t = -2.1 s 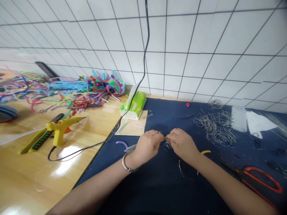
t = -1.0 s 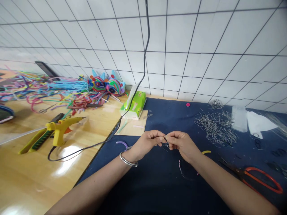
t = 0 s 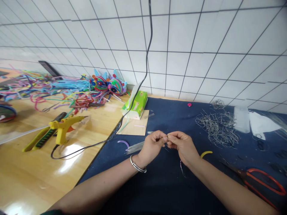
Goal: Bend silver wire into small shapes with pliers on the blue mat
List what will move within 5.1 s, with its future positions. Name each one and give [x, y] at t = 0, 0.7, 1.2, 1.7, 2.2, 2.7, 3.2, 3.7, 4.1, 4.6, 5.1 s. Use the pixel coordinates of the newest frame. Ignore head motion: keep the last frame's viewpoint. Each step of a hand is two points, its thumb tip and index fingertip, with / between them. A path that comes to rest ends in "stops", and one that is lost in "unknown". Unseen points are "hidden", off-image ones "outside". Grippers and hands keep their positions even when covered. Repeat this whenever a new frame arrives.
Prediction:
thin silver wire piece: hidden hidden hidden hidden hidden hidden [160, 132] [163, 133] [164, 133] [166, 137] [167, 138]
left hand: [168, 138]/[168, 141] [167, 139]/[167, 142] [169, 141]/[168, 145] [154, 132]/[156, 134] [151, 130]/[153, 132] [153, 130]/[154, 131] [155, 132]/[155, 133] [157, 134]/[158, 133] [156, 132]/[159, 129] [161, 139]/[163, 140] [162, 140]/[164, 140]
right hand: [170, 135]/[169, 136] [169, 136]/[168, 137] [170, 137]/[170, 138] [171, 140]/[168, 143] [169, 141]/[165, 143] [169, 140]/[166, 141] [171, 137]/[167, 135] [171, 136]/[168, 134] [173, 135]/[170, 135] [169, 139]/[168, 141] [172, 139]/[170, 142]

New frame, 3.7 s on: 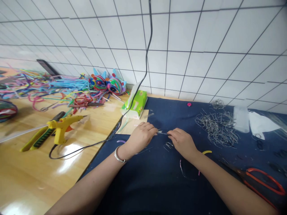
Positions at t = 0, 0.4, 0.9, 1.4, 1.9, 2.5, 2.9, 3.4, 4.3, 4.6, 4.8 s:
thin silver wire piece: [162, 133] [164, 133] [166, 137] [167, 137] [167, 138] [166, 140] [167, 139] [167, 140] [166, 139] [168, 141] [169, 144]
left hand: [157, 134]/[158, 133] [156, 132]/[158, 129] [161, 138]/[163, 140] [162, 140]/[164, 140] [165, 136]/[167, 138] [164, 140]/[165, 140] [166, 139]/[166, 140] [166, 140]/[167, 140] [167, 141]/[166, 144] [160, 137]/[162, 139] [153, 131]/[154, 129]
right hand: [170, 136]/[168, 134] [173, 135]/[170, 134] [169, 139]/[168, 141] [172, 139]/[169, 142] [169, 137]/[167, 137] [168, 139]/[168, 139] [169, 137]/[168, 137] [170, 136]/[168, 137] [169, 137]/[167, 138] [169, 139]/[169, 140] [171, 141]/[169, 143]

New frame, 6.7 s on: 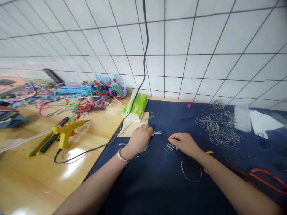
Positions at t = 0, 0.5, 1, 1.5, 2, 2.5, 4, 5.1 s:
thin silver wire piece: hidden [155, 129] [166, 139] [166, 140] [167, 139] [168, 139] [167, 143] [168, 144]
left hand: [153, 133]/[151, 134] [151, 132]/[151, 133] [161, 142]/[166, 142] [161, 142]/[164, 143] [164, 140]/[166, 142] [164, 143]/[166, 143] [167, 142]/[166, 143] [166, 140]/[166, 142]

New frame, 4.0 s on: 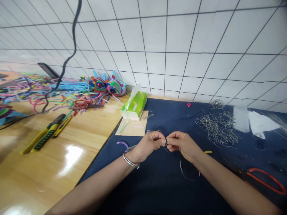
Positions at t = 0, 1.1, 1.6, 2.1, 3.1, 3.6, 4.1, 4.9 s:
small bunch of straight silver wires: [150, 114] [150, 114] [150, 114] [150, 114] [152, 113] [152, 113] [147, 114] [140, 112]
left hand: [167, 141]/[165, 142] [165, 139]/[165, 142] [151, 130]/[153, 132] [153, 132]/[153, 133] [148, 114]/[149, 115] [148, 115]/[149, 115] [148, 116]/[149, 116] [143, 112]/[143, 115]
right hand: [168, 139]/[168, 140] [170, 139]/[169, 140] [171, 139]/[167, 140] [172, 136]/[169, 137] [172, 136]/[169, 137] [173, 136]/[170, 137] [165, 134]/[164, 136] [158, 124]/[159, 125]

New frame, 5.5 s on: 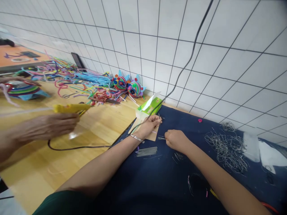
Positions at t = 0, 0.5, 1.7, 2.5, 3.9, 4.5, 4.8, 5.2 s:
small bunch of straight silver wires: [161, 120] [161, 120] [169, 129] [167, 127] stops
left hand: [162, 120]/[161, 122] [162, 121]/[162, 123] [171, 129]/[169, 130] [166, 129]/[166, 130] stops
right hand: [168, 139]/[168, 139] [169, 140]/[170, 141] [172, 134]/[171, 135] [175, 132]/[173, 133] [172, 138]/[170, 138] [170, 128]/[168, 128] [169, 128]/[168, 128] [168, 130]/[168, 132]

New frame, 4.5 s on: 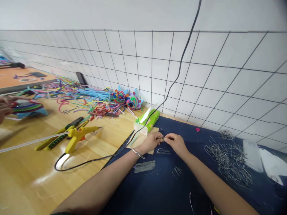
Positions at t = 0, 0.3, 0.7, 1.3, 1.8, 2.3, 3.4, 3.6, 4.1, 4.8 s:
small bunch of straight silver wires: [162, 139] [163, 139] [163, 140] [164, 140] [164, 141] [163, 139] [168, 144] stops
left hand: [162, 140]/[162, 141] [162, 140]/[162, 141] [162, 140]/[163, 141] [163, 140]/[163, 141] [162, 140]/[163, 142] [162, 140]/[163, 141] [164, 143]/[169, 142] [165, 144]/[170, 142] stops
right hand: [167, 139]/[166, 139] [167, 139]/[165, 140] [165, 142]/[165, 143] [164, 141]/[166, 144] [165, 143]/[165, 146] [171, 143]/[168, 143] [178, 146]/[175, 145] [177, 148]/[175, 147] [177, 150]/[174, 149] [181, 149]/[179, 151]

